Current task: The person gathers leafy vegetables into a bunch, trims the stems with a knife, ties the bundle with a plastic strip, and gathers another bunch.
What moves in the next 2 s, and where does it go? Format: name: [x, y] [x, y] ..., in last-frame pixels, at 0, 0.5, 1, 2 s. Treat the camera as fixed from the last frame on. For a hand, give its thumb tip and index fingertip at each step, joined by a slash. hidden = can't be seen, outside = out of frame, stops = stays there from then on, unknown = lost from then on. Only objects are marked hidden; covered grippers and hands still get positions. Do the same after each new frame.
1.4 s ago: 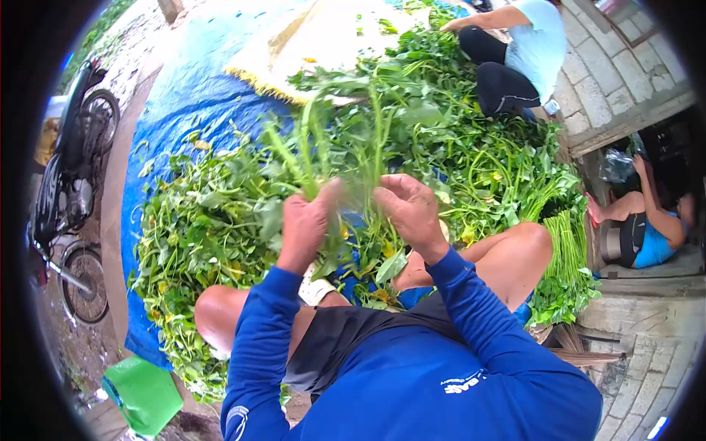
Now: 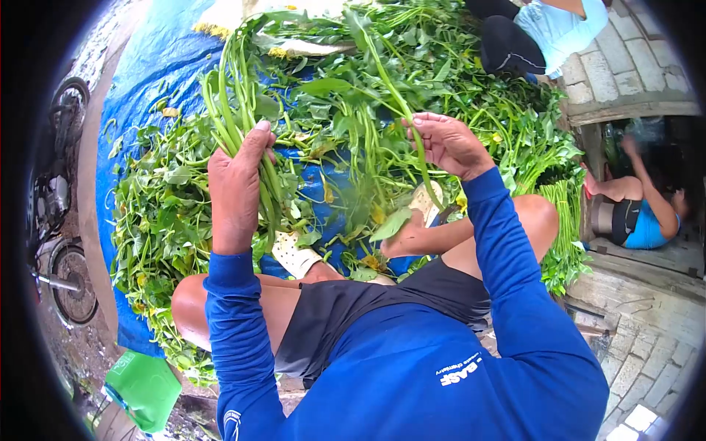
bunch of leafy green stems: [239, 121] [256, 126] [294, 141] [309, 116]
single leafy green stem: [397, 97] [407, 114] hidden hidden
left hand: [262, 125]/[270, 138] [293, 146]/[296, 158] [314, 157]/[326, 168] [324, 178]/[326, 168]
right hand: [417, 121]/[409, 120] [403, 149]/[400, 146] [321, 193]/[308, 179] [341, 180]/[340, 157]

